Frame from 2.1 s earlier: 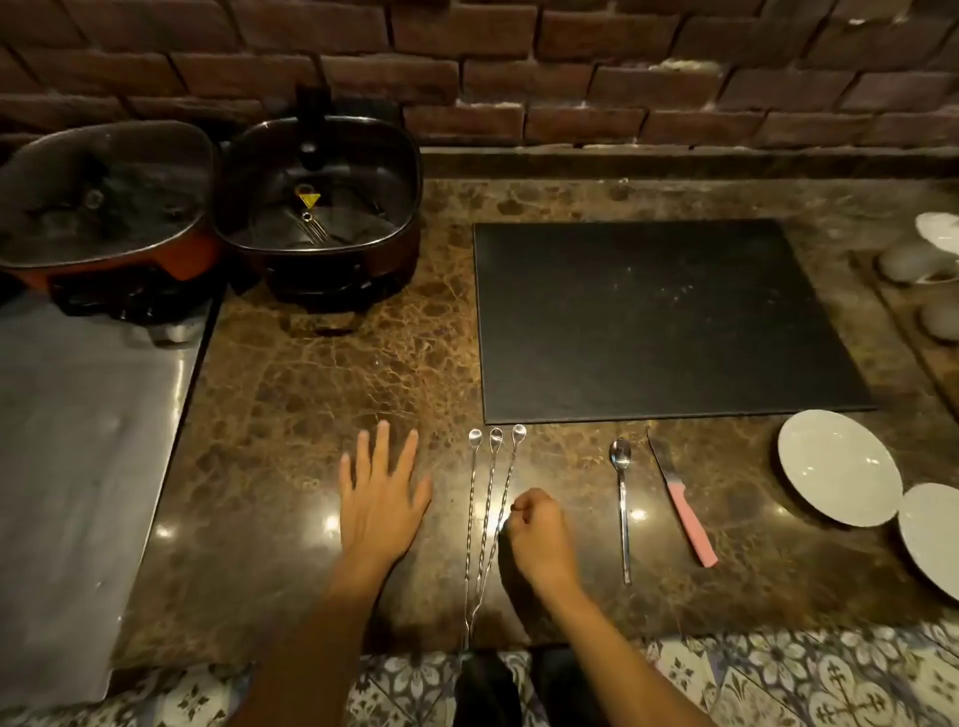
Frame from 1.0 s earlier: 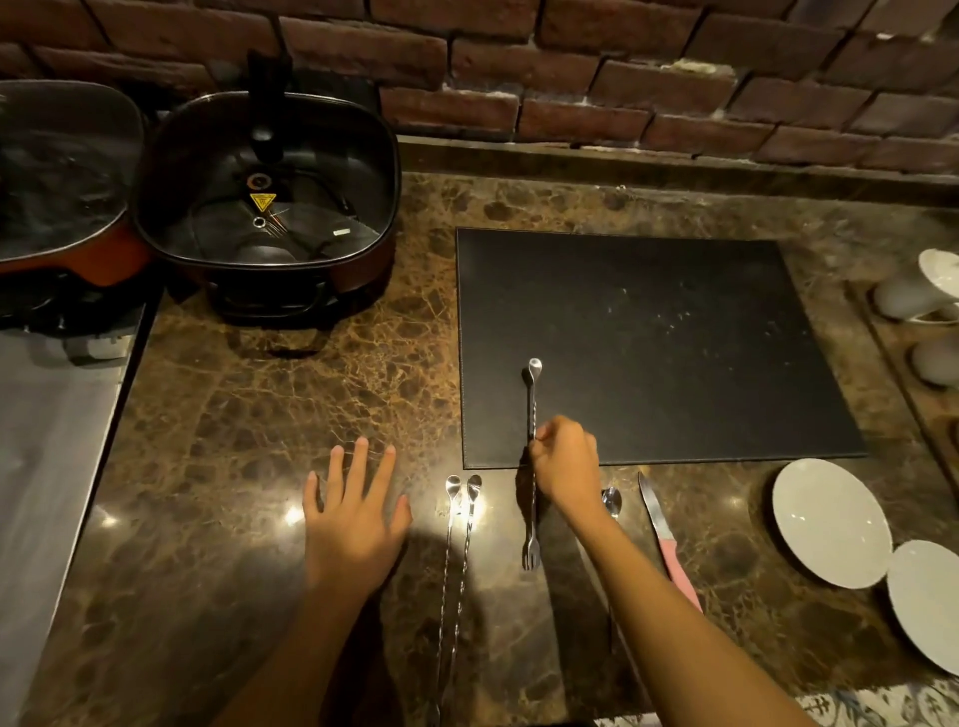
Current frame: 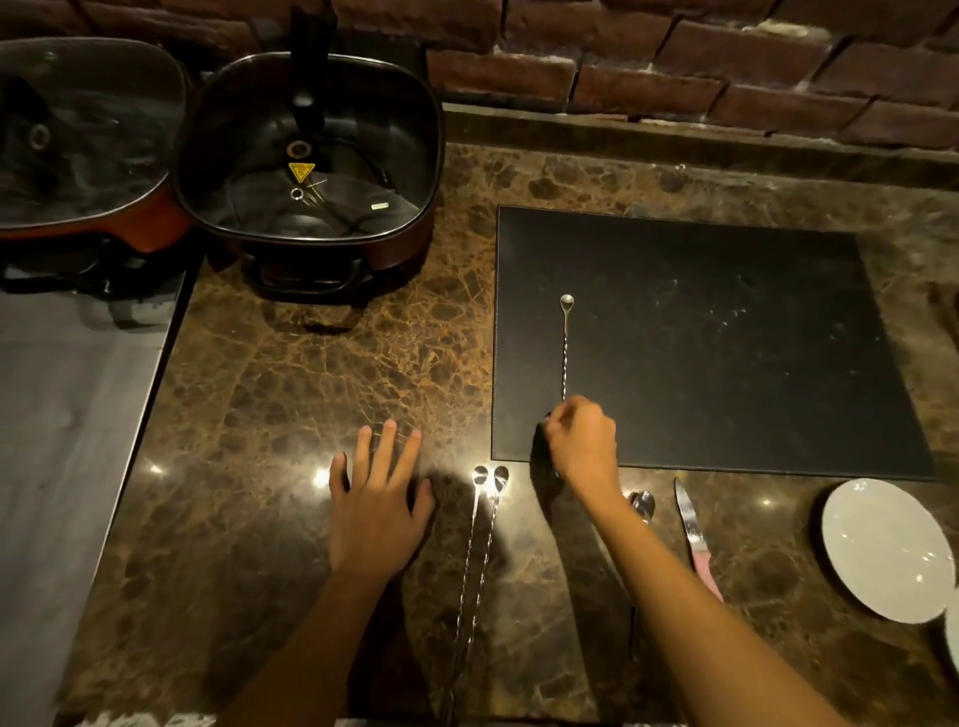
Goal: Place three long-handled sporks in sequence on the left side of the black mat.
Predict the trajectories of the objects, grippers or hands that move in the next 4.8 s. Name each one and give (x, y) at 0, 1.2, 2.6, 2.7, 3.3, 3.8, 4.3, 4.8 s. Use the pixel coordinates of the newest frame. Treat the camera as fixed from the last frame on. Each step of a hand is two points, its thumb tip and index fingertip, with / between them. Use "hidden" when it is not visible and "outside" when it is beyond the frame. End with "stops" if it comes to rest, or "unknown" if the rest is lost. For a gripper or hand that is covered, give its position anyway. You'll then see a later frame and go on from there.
long twisted metal spork: (482, 577) (510, 572) (540, 388) stops
long twisted metal spork: (466, 577) (466, 577) (466, 577) (466, 577) (473, 567) (509, 394) (509, 381) (510, 381)
right hand: (555, 420)/(554, 427) (516, 559)/(509, 554) (478, 536)/(480, 539) (474, 566)/(469, 563) (484, 573)/(475, 566) (519, 386)/(519, 387) (516, 372)/(517, 375) (632, 481)/(622, 488)

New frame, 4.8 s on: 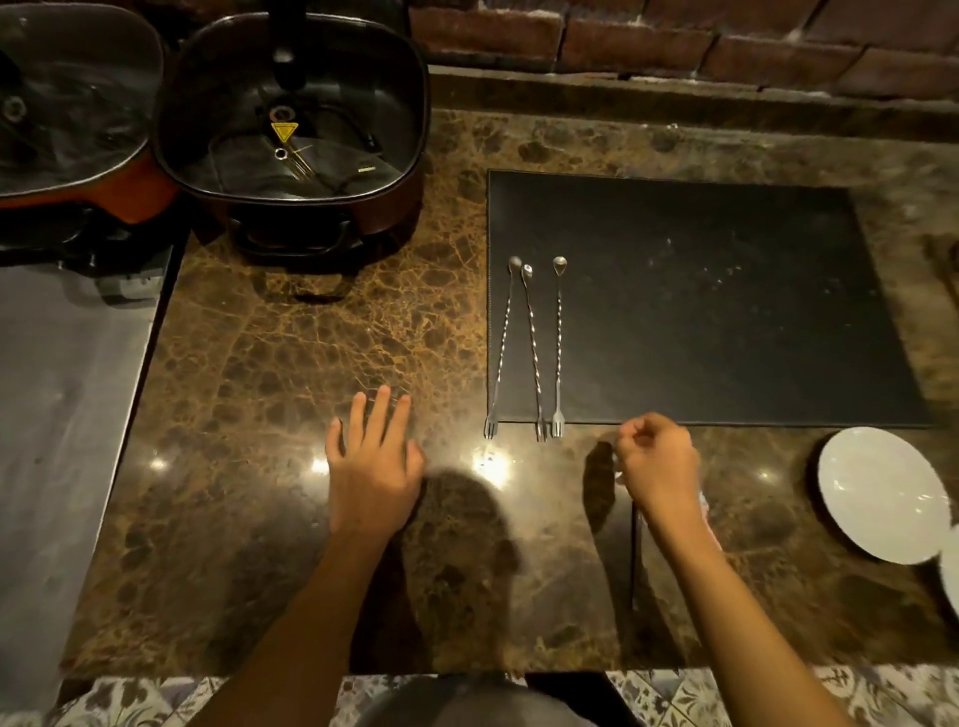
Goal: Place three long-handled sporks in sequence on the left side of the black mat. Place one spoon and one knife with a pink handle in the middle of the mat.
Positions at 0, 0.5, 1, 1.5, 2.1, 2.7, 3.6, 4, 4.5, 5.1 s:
metal spoon: (635, 528) (642, 520) (659, 510) (657, 470) (616, 339) (624, 345) stops
knife with pink handle: (707, 517) (707, 517) (707, 517) (707, 517) (707, 517) (707, 517) (707, 500) (688, 351) (679, 346) (676, 340)
left hand: (405, 441)/(398, 402) (577, 520)/(596, 471) (603, 524)/(618, 478) (605, 520)/(620, 472) (602, 521)/(614, 477) (603, 519)/(617, 475) (639, 508)/(657, 467) (638, 510)/(653, 463) (641, 509)/(653, 465) (773, 567)/(793, 537)
right hand: (628, 434)/(618, 442) (642, 526)/(644, 526) (660, 512)/(660, 504) (659, 468)/(658, 470) (618, 330)/(618, 332) (654, 342)/(646, 347) (699, 514)/(698, 496) (686, 352)/(689, 344) (683, 334)/(691, 327) outside

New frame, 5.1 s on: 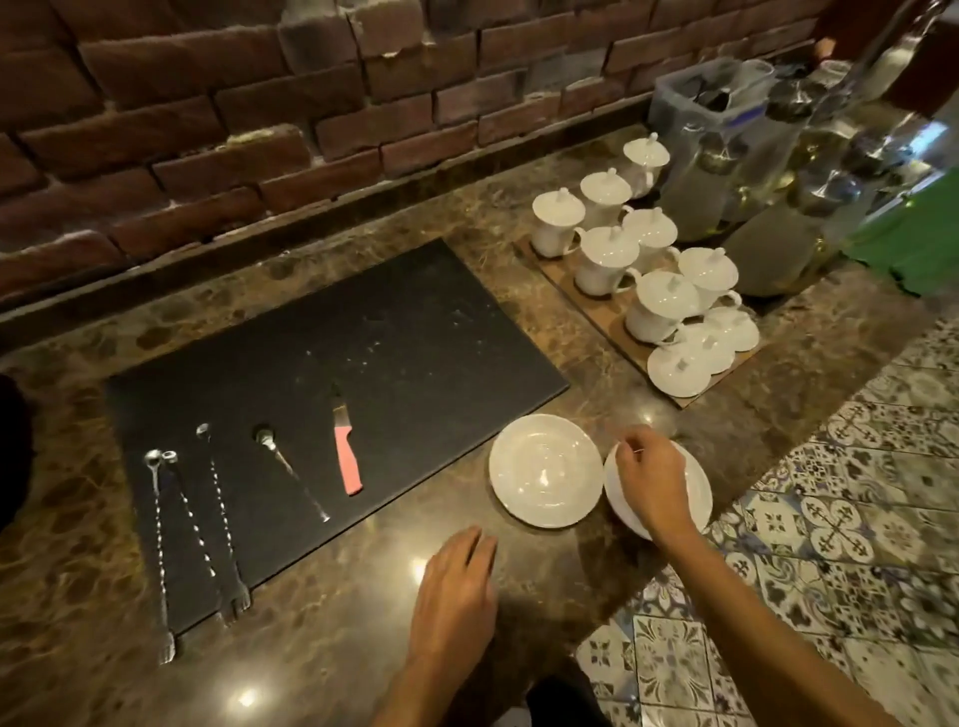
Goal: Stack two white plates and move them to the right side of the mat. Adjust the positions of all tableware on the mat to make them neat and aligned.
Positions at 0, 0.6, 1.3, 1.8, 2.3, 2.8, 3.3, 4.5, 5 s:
small white plate: (545, 471) (545, 471) (545, 471) (547, 474) (546, 473) (486, 388) (474, 378) (461, 379) (461, 379)
small white plate: (658, 489) (655, 485) (548, 465) (546, 468) (545, 469) (485, 384) (474, 375) stops
left hand: (492, 594)/(497, 553) (617, 515)/(618, 513) (514, 510)/(521, 498) (513, 501)/(492, 489) (505, 502)/(504, 478) (450, 411)/(450, 389) (437, 400)/(435, 380) (88, 624)/(69, 598) (103, 625)/(72, 591)
right hand: (627, 448)/(617, 452) (698, 459)/(676, 451) (587, 426)/(568, 426) (589, 435)/(571, 429) (588, 438)/(560, 430) (527, 361)/(509, 365) (513, 357)/(496, 356) (314, 563)/(295, 581) (153, 545)/(158, 554)

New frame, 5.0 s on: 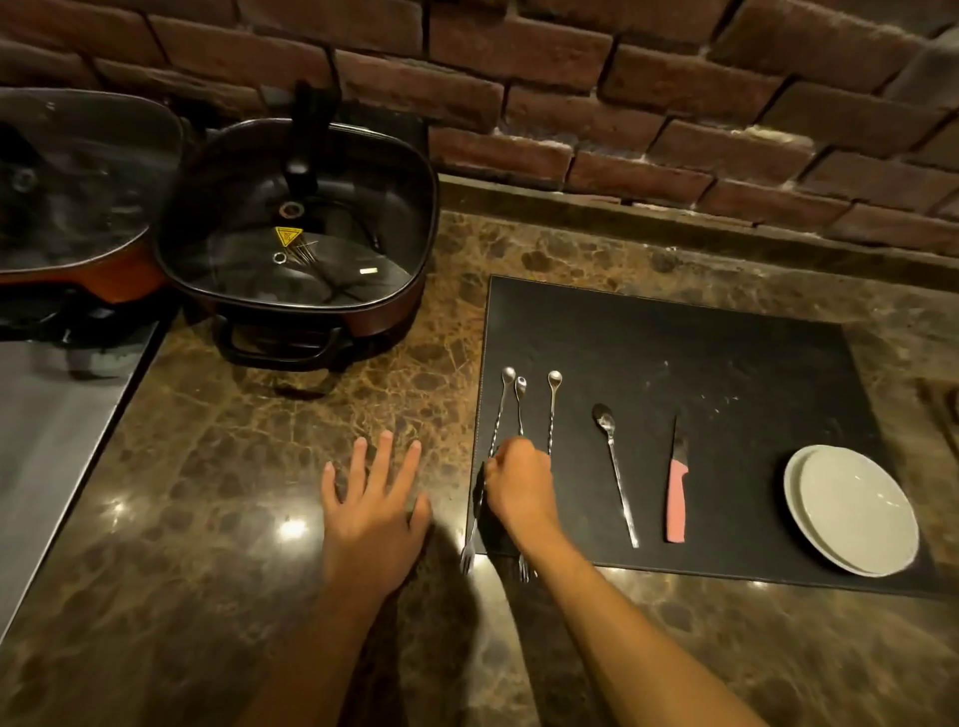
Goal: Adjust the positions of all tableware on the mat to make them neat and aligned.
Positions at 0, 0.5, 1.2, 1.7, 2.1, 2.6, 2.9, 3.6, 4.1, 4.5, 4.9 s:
long twisted metal spork: (521, 435) (521, 435) (521, 435) (522, 473) (520, 470) (514, 443) stops
long twisted metal spork: (489, 465) (489, 455) (490, 442) stops
right hand: (496, 460)/(493, 470) (491, 438)/(499, 445) (489, 424)/(498, 436) (510, 419)/(520, 431) (527, 459)/(529, 470) (518, 427)/(523, 435) (518, 429)/(522, 439) (557, 450)/(557, 454) (549, 437)/(546, 441) (544, 430)/(545, 432) (544, 428)/(546, 431)

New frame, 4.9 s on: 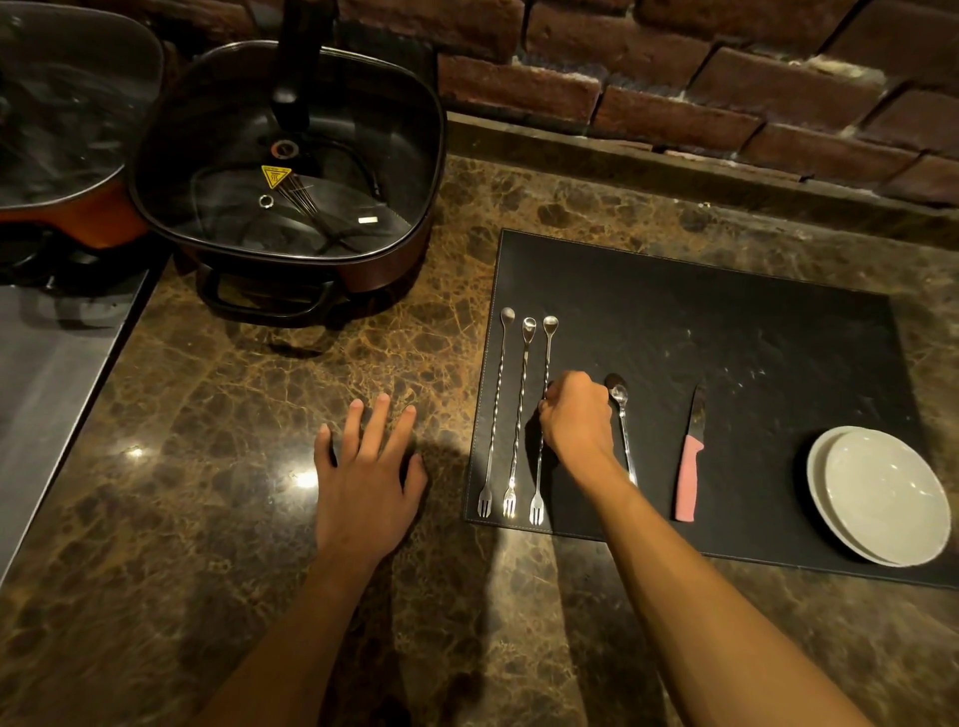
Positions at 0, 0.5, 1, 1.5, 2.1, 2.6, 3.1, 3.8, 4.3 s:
metal spoon: (626, 444) (626, 444) (626, 444) (626, 444) (625, 442) (617, 425) stops
left hand: (413, 455)/(403, 410) (413, 453)/(403, 410) (413, 455)/(401, 410) (423, 461)/(411, 415) (616, 632)/(623, 574) (611, 633)/(624, 572) (612, 634)/(623, 574) (659, 649)/(658, 584) (663, 648)/(663, 580)
right hand: (551, 397)/(553, 400) (550, 398)/(552, 401) (544, 397)/(553, 400) (646, 435)/(641, 436) (628, 439)/(637, 436) (629, 417)/(626, 420) (619, 418)/(623, 418) (687, 463)/(701, 463) (688, 450)/(699, 447)

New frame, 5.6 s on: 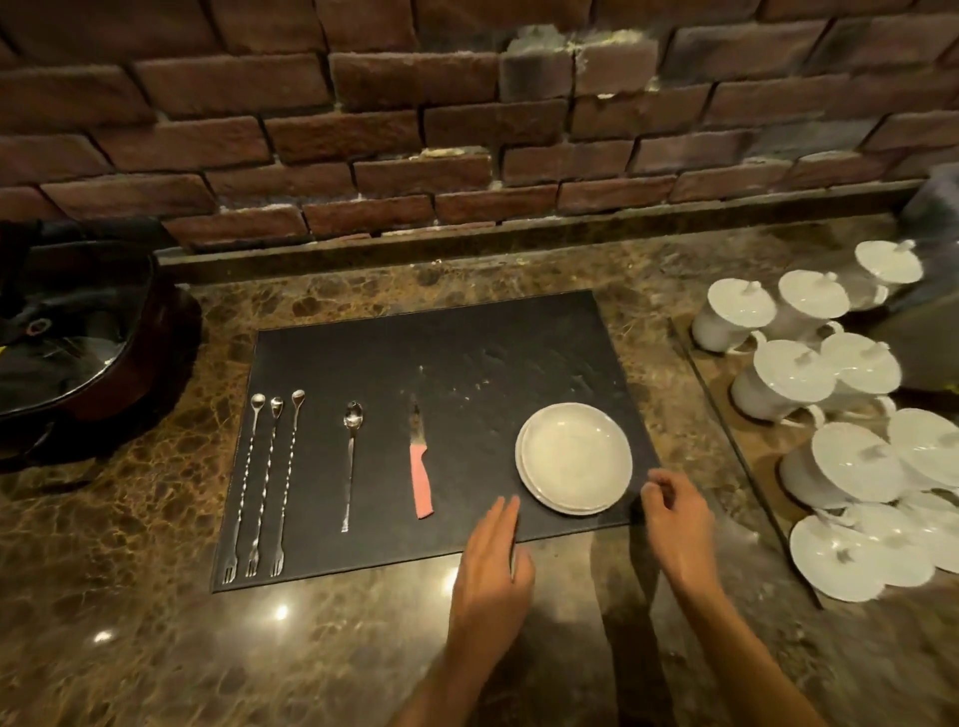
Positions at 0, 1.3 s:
small white plate: (571, 462) (519, 432)
small white plate: (577, 457) (519, 426)
left hand: (522, 547)/(517, 498) (479, 440)/(490, 413)
right hand: (652, 486)/(648, 472) (568, 420)/(560, 401)

